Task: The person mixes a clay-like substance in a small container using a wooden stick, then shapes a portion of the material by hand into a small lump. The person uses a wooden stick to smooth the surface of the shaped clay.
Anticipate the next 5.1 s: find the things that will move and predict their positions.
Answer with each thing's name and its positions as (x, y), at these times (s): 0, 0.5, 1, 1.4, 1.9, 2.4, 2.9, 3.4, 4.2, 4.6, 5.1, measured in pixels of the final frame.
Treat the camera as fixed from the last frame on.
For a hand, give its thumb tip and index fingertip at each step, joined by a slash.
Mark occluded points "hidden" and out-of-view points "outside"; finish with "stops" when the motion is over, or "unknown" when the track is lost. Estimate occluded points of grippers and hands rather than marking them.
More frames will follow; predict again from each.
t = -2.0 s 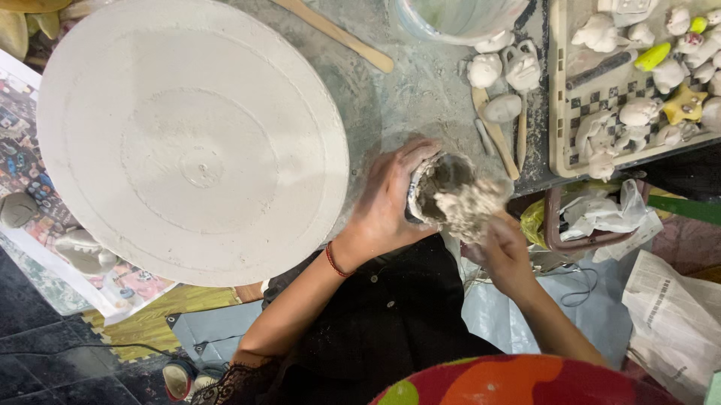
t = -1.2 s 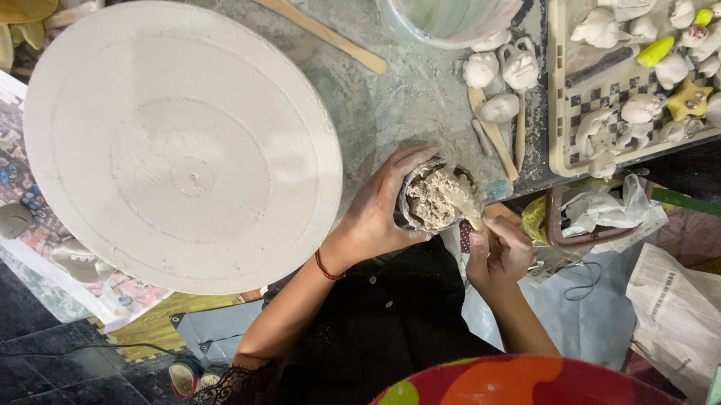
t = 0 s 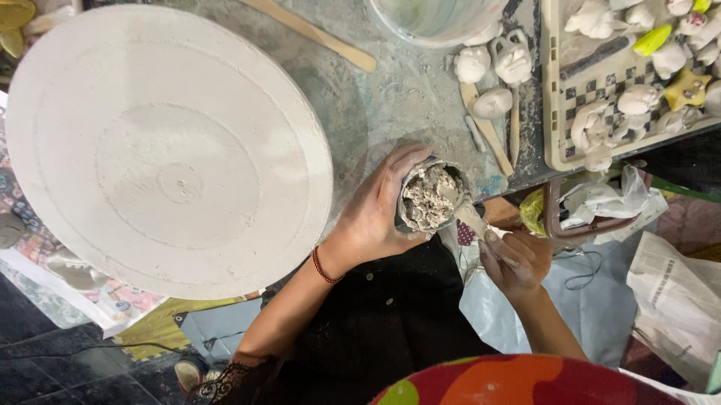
wooden sculpting stick: (478, 226) (486, 256) (453, 225) (497, 255) (503, 227) (495, 224) (476, 227) (459, 217) (522, 270) (519, 244) (445, 261)
lump of soft pale clay: (428, 198) (428, 198) (428, 198) (428, 198) (428, 198) (428, 198) (428, 198) (434, 205) (480, 240) (478, 216) (406, 284)
left hand: (432, 236)/(425, 151) (435, 236)/(423, 158) (441, 236)/(421, 163) (443, 239)/(392, 177) (432, 241)/(422, 163) (439, 239)/(429, 158) (438, 239)/(427, 157) (439, 239)/(426, 157) (445, 235)/(418, 157) (453, 285)/(409, 183) (392, 195)/(402, 246)
right hand: (480, 239)/(492, 241) (505, 274)/(511, 267) (458, 245)/(464, 231) (526, 303)/(530, 272) (531, 275)/(537, 241) (490, 239)/(493, 225) (494, 244)/(498, 232) (462, 236)/(474, 220) (532, 301)/(546, 276) (534, 246)/(543, 250) (446, 264)/(453, 254)

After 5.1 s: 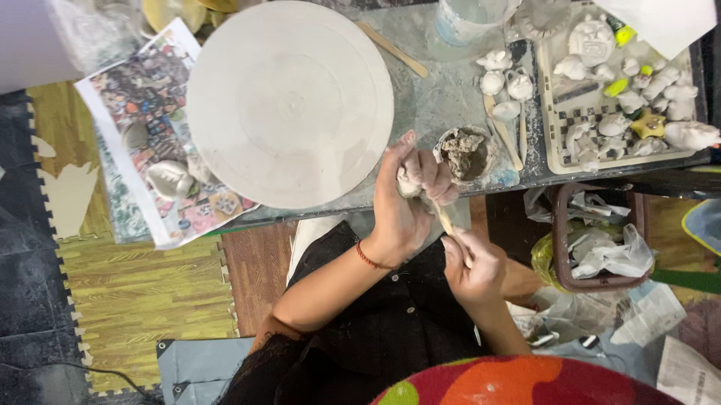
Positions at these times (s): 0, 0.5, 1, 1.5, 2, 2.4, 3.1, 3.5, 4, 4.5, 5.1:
wooden sculpting stick: (446, 223) (459, 229) (457, 263) (477, 259) (468, 238) (461, 223) (322, 92) (320, 113) stops
lump of soft pale clay: (415, 182) (435, 195) (434, 250) (436, 267) (430, 243) (408, 219) (331, 138) (428, 149) (429, 174) (441, 151) (473, 161)
left hand: (404, 140)/(411, 181) (369, 159)/(435, 134) (450, 300)/(473, 248) (448, 269)/(456, 248) (439, 253)/(447, 235) (418, 229)/(422, 215) (294, 128)/(312, 106) (423, 188)/(413, 132) (421, 174)/(425, 152) (421, 195)/(430, 138) (378, 156)/(419, 97)
right hand: (447, 239)/(453, 228) (469, 252)/(476, 237) (492, 269)/(484, 249) (492, 261)/(494, 231) (493, 243)/(484, 214) (505, 226)/(499, 206) (348, 107)/(361, 75) (500, 153)/(453, 66) (474, 185)/(452, 107) (465, 138)/(445, 102) (519, 142)/(478, 172)

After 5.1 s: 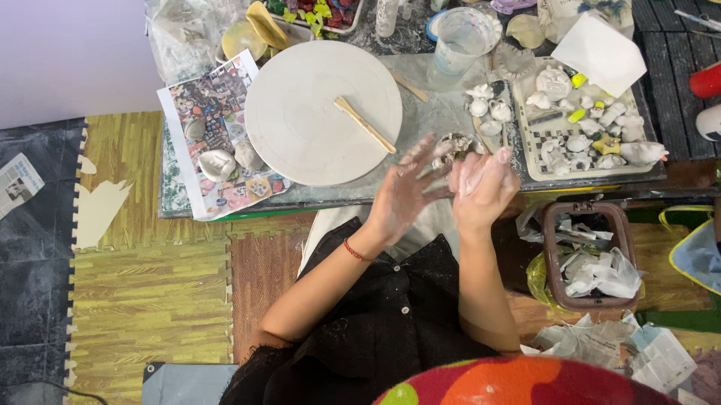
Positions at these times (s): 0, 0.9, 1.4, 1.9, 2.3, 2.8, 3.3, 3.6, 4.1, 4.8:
lump of soft pale clay: (473, 180) (423, 191) (504, 180) (478, 188) (402, 187) (457, 183) (514, 180) (479, 175) (409, 188) (440, 186)
left hand: (400, 160)/(434, 135) (402, 140)/(419, 193) (391, 167)/(440, 135) (409, 157)/(460, 155) (380, 138)/(387, 184) (443, 225)/(481, 172) (436, 222)/(468, 160) (416, 206)/(446, 150) (391, 165)/(413, 186) (395, 179)/(445, 185)
right hand: (505, 160)/(477, 192) (490, 226)/(485, 201) (536, 165)/(515, 153) (493, 205)/(466, 186) (484, 246)/(479, 197) (485, 185)/(498, 138) (563, 162)/(520, 192) (529, 192)/(478, 160) (498, 186)/(481, 150) (408, 201)/(487, 112)

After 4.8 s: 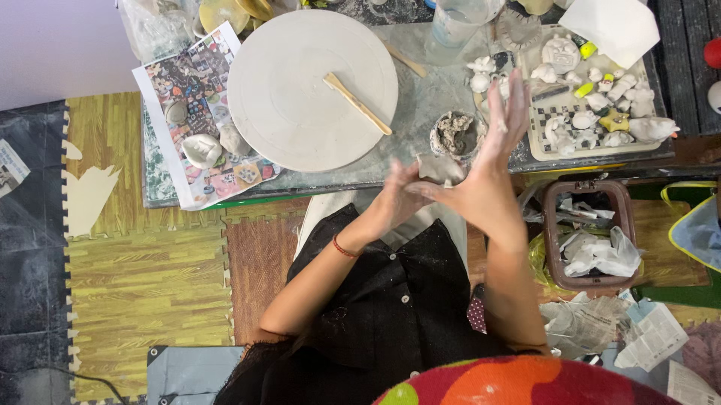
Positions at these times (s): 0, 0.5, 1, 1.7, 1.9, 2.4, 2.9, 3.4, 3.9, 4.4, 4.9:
lump of soft pale clay: (440, 170) (436, 184) (433, 178) (436, 171) (435, 169) (447, 180) (461, 192) (476, 195) (462, 195) stops
left hand: (391, 163)/(445, 167) (441, 205)/(442, 185) (436, 188)/(441, 170) (436, 184)/(437, 165) (428, 177)/(433, 170) (437, 193)/(437, 171) (440, 205)/(459, 165) (446, 192)/(434, 179) (452, 199)/(440, 187) (446, 211)/(440, 184) (442, 209)/(436, 189)
right hand: (406, 187)/(494, 87) (416, 219)/(434, 111) (452, 197)/(459, 154) (465, 178)/(461, 147) (480, 176)/(466, 150) (480, 186)/(456, 148) (493, 192)/(453, 158) (503, 185)/(475, 185) (480, 213)/(452, 182) (486, 204)/(463, 172) (484, 208)/(458, 175)

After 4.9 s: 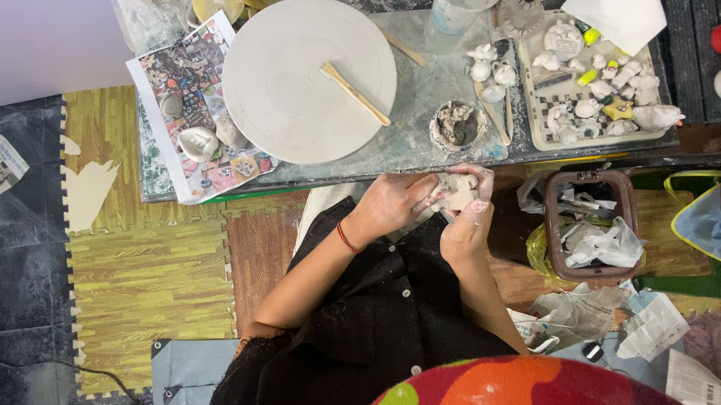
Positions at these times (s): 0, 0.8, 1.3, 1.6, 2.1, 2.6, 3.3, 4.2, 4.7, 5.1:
lump of soft pale clay: (457, 191) (452, 190) (448, 189) (445, 185) (445, 182) (443, 178) (443, 190) (465, 183) (468, 193) (405, 192)
left hand: (441, 203)/(435, 183) (433, 202)/(431, 184) (433, 195)/(430, 187) (419, 181)/(424, 171) (421, 185)/(418, 171) (431, 196)/(427, 175) (450, 203)/(418, 146) (386, 157)/(425, 138) (393, 160)/(432, 152) (391, 148)/(432, 155)
right hand: (483, 202)/(458, 169) (491, 189)/(457, 169) (485, 187)/(451, 169) (479, 185)/(451, 168) (483, 182)/(447, 167) (472, 181)/(431, 158) (478, 203)/(439, 184) (485, 172)/(463, 173) (490, 174)/(473, 205) (411, 225)/(421, 162)

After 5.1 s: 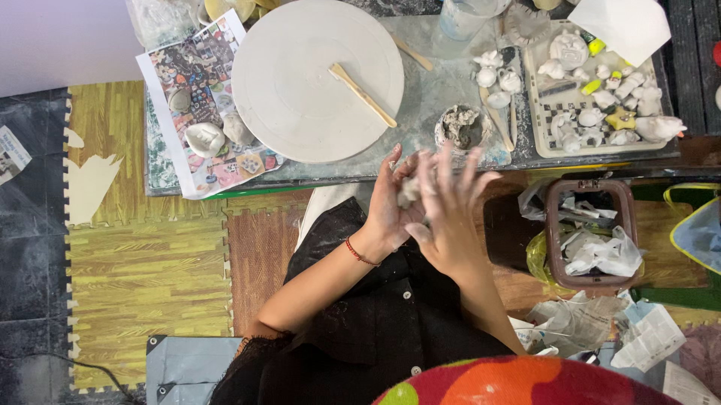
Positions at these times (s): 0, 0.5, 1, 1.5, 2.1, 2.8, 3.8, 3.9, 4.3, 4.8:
lump of soft pale clay: (410, 191) (409, 202) (433, 174) (444, 197) (443, 210) (448, 197) (459, 213) (469, 204) (521, 192) (500, 197)
left hand: (396, 148)/(437, 155) (393, 156)/(392, 211) (420, 168)/(440, 139) (445, 194)/(454, 167) (435, 200)/(446, 195) (460, 226)/(461, 175) (461, 251)/(463, 198) (469, 243)/(454, 206) (472, 230)/(471, 181) (441, 191)/(461, 183)
right hand: (416, 224)/(427, 161) (522, 249)/(514, 228) (498, 201)/(501, 181) (509, 205)/(509, 185) (510, 207)/(504, 185) (483, 222)/(496, 175) (472, 212)/(450, 199) (511, 198)/(471, 192) (568, 179)/(524, 179) (544, 184)/(496, 218)

